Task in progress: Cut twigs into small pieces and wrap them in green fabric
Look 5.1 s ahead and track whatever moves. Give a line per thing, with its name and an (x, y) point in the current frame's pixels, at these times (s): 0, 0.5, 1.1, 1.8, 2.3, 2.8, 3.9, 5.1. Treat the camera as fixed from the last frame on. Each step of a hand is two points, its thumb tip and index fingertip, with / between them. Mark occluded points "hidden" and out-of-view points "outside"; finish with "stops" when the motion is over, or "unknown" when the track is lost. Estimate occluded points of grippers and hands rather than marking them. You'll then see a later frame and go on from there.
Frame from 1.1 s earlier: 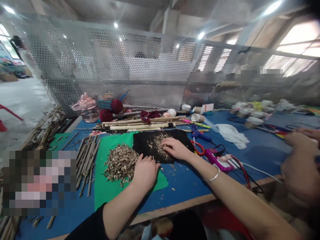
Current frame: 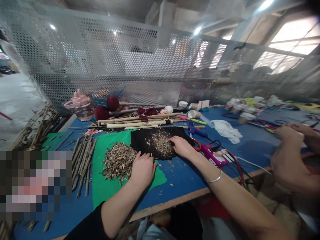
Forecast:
left hand: (156, 163)/(154, 161) (156, 163)/(154, 161) (156, 163)/(154, 161) (156, 163)/(154, 161) (156, 163)/(154, 161) (156, 163)/(154, 161) (156, 163)/(154, 162) (141, 177)/(143, 172)
right hand: (176, 145)/(169, 143) (174, 146)/(165, 143) (170, 144)/(165, 139) (161, 145)/(159, 144) (144, 146)/(142, 143) (152, 143)/(151, 137) (162, 132)/(165, 137) (127, 135)/(128, 142)

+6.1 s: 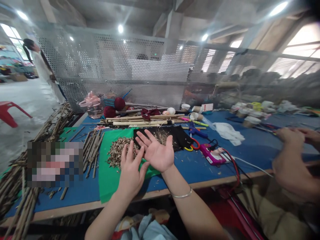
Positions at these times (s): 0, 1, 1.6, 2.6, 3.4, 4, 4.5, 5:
left hand: (145, 162)/(144, 147) (171, 169)/(164, 157) (165, 161)/(158, 151) (166, 162)/(158, 151) (166, 162)/(158, 153) (157, 177)/(157, 170) (157, 177)/(157, 169) (158, 154)/(151, 147)
right hand: (172, 134)/(145, 130) (167, 142)/(161, 138) (164, 148)/(160, 144) (162, 146)/(159, 147) (151, 142)/(147, 142) (122, 149)/(120, 148) (120, 149)/(121, 147) (150, 136)/(147, 135)

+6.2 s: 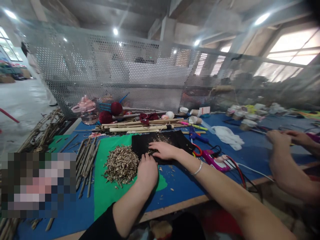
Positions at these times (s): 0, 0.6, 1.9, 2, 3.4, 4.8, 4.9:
left hand: (155, 163)/(151, 156) (151, 162)/(152, 159) (169, 161)/(171, 162) (167, 161)/(170, 161) (169, 159)/(168, 160) (124, 156)/(125, 155) (125, 155)/(126, 154)
right hand: (154, 153)/(149, 149) (155, 158)/(150, 158) (177, 146)/(173, 145) (177, 146)/(173, 145) (176, 147)/(173, 146) (175, 156)/(174, 156) (175, 163)/(174, 161)

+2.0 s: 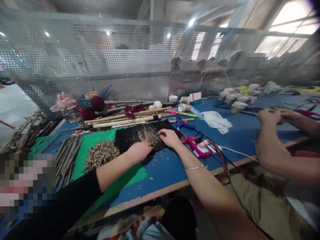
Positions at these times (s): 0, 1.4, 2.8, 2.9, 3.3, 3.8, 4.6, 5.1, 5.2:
black fabric piece: (146, 137) (146, 137) (146, 137) (146, 137) (146, 137) (143, 138) (144, 137) (149, 137) (156, 136)
left hand: (149, 152)/(153, 152) (151, 149)/(151, 151) (102, 151)/(105, 150) (102, 150)/(105, 150) (88, 152)/(90, 148) (84, 154)/(89, 148) (88, 154)/(92, 150) (86, 154)/(88, 149) (87, 155)/(88, 150)
right hand: (161, 136)/(158, 135) (160, 137)/(157, 136) (157, 146)/(156, 146) (157, 153)/(156, 151) (159, 153)/(157, 155) (116, 149)/(113, 149) (130, 142)/(128, 144) (152, 132)/(149, 129) (162, 132)/(159, 129)

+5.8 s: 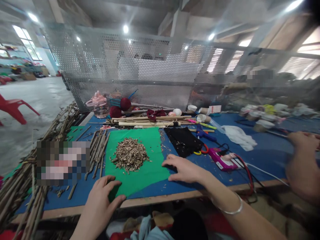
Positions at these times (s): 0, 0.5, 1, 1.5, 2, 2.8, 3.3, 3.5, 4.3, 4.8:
green fabric square: (135, 159) (138, 154) (150, 156) (154, 158) (150, 149) (151, 150) (151, 153) (151, 153) (148, 151) (148, 150)
large heap of chopped twig pieces: (130, 155) (136, 154) (151, 156) (151, 157) (137, 146) (148, 148) (154, 149) (153, 148) (137, 145) (139, 143)
left hand: (124, 191)/(121, 183) (141, 180)/(143, 181) (174, 183)/(174, 185) (124, 154)/(121, 156) (127, 139)/(126, 141) (151, 151)/(149, 143) (152, 152)/(152, 152) (153, 153)/(154, 152) (131, 138)/(130, 134) (131, 136)/(129, 137)
right hand: (169, 174)/(164, 165) (174, 149)/(174, 152) (188, 162)/(179, 157) (164, 199)/(163, 194) (148, 141)/(147, 143) (153, 131)/(153, 133) (154, 130)/(156, 131) (156, 127)/(156, 127) (154, 145)/(153, 137) (154, 144)/(153, 133)

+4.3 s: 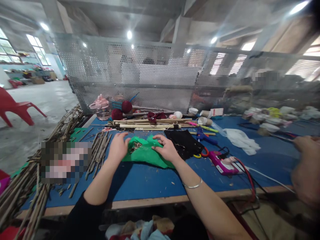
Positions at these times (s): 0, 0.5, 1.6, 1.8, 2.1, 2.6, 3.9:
green fabric square: (147, 153) (148, 152) (151, 148) (145, 143) (143, 143) (148, 148) (129, 141)
left hand: (131, 139)/(130, 135) (130, 137)/(129, 139) (143, 148)/(146, 139) (139, 138)/(141, 134) (138, 137)/(140, 133) (146, 148)/(145, 149) (128, 133)/(128, 134)
right hand: (153, 147)/(153, 139) (153, 146)/(152, 134) (138, 151)/(126, 146) (131, 168)/(128, 157) (155, 148)/(158, 147) (161, 130)/(160, 136) (129, 199)/(123, 176)

